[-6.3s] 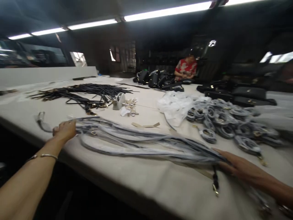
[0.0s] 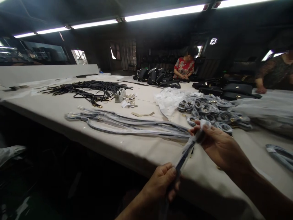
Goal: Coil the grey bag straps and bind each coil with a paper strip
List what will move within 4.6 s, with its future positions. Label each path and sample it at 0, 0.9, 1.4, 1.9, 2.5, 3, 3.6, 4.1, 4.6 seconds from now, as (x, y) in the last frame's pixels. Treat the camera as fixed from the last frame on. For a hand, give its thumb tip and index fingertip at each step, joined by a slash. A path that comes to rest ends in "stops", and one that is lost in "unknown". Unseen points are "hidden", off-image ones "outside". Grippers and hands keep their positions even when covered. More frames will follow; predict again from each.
grey bag strap with gold clasps: (198, 134) (184, 161) (185, 163) (179, 158) (176, 152) (174, 150) (174, 147) (175, 147) (174, 142)
left hand: (176, 168)/(181, 178) (177, 176)/(177, 169) (169, 163)/(173, 166) (171, 160)/(172, 159) (173, 163)/(173, 158) (172, 159)/(173, 158) (173, 155)/(175, 157) (172, 154)/(176, 153) (172, 144)/(171, 149)
right hand: (204, 124)/(199, 121) (181, 178)/(184, 176) (184, 180)/(190, 176) unknown

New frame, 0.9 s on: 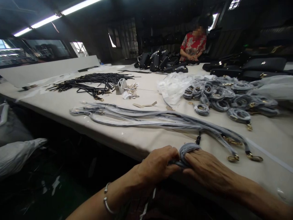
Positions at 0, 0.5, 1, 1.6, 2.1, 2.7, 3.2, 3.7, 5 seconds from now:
grey bag strap with gold clasps: (188, 154) (190, 155) (183, 149) (179, 143) (178, 141) (177, 138) (179, 138) (177, 133) (178, 143)
paper strip: (270, 156) (270, 156) (270, 156) (270, 156) (270, 156) (270, 156) (270, 156) hidden (187, 164)
left hand: (179, 170)/(180, 163) (172, 155)/(176, 157) (174, 151)/(175, 151) (176, 154)/(176, 149) (175, 150)/(176, 149) (176, 146)/(178, 148) (176, 145)/(180, 144) (174, 136)/(174, 141) (176, 150)/(179, 148)
right hand: (184, 171)/(187, 168) (187, 172)/(194, 168) unknown

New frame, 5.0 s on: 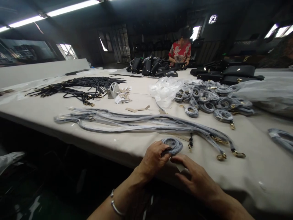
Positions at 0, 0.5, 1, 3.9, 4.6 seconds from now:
grey bag strap with gold clasps: (172, 147) (170, 147) (168, 149) (233, 160) (220, 154)
paper strip: (181, 167) (173, 159) (167, 157) (240, 167) (225, 169)
left hand: (170, 154)/(173, 151) (168, 158)/(174, 157) (168, 161)/(171, 152) (234, 167)/(215, 160) (221, 168)/(211, 164)
right hand: (181, 171)/(173, 161) (179, 157)/(172, 160) (176, 155)/(172, 150) outside (224, 172)/(228, 179)

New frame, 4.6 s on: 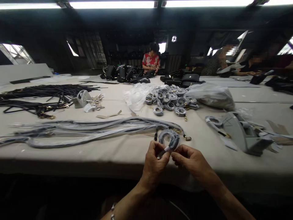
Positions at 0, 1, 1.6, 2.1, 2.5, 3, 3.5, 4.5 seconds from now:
grey bag strap with gold clasps: (168, 141) (155, 142) (148, 140) (148, 145) (145, 146) (144, 146) (144, 147) (141, 153)
paper strip: (167, 150) (154, 148) (151, 145) hidden hidden hidden hidden hidden
left hand: (169, 151)/(163, 150) (155, 155)/(157, 151) (139, 129)/(148, 138) (144, 145)/(147, 142) (142, 144)/(144, 146) (142, 143)/(143, 145) (139, 143)/(141, 140) (134, 153)/(137, 148)
right hand: (169, 154)/(174, 159) (155, 148)/(155, 148) (151, 143)/(150, 139) (151, 151)/(155, 136) (150, 143)/(146, 141) (148, 143)/(146, 146) (149, 155)/(144, 152) (141, 151)/(141, 153)

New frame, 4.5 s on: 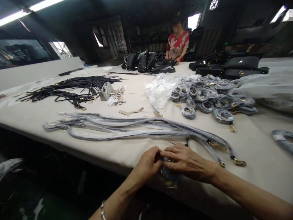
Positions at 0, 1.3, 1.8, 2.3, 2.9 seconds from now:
grey bag strap with gold clasps: (124, 137) (124, 137) (124, 137) (143, 140) (149, 133)
left hand: (160, 164)/(163, 160) (104, 114)/(105, 111) (88, 109)/(85, 107) (131, 143)/(130, 142) (111, 141)/(119, 136)

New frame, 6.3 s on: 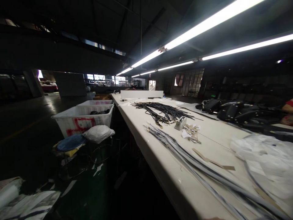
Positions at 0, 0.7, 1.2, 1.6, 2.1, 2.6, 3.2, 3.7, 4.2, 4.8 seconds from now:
grey bag strap with gold clasps: hidden hidden outside (259, 214) outside (261, 210) (249, 209) outside outside hidden

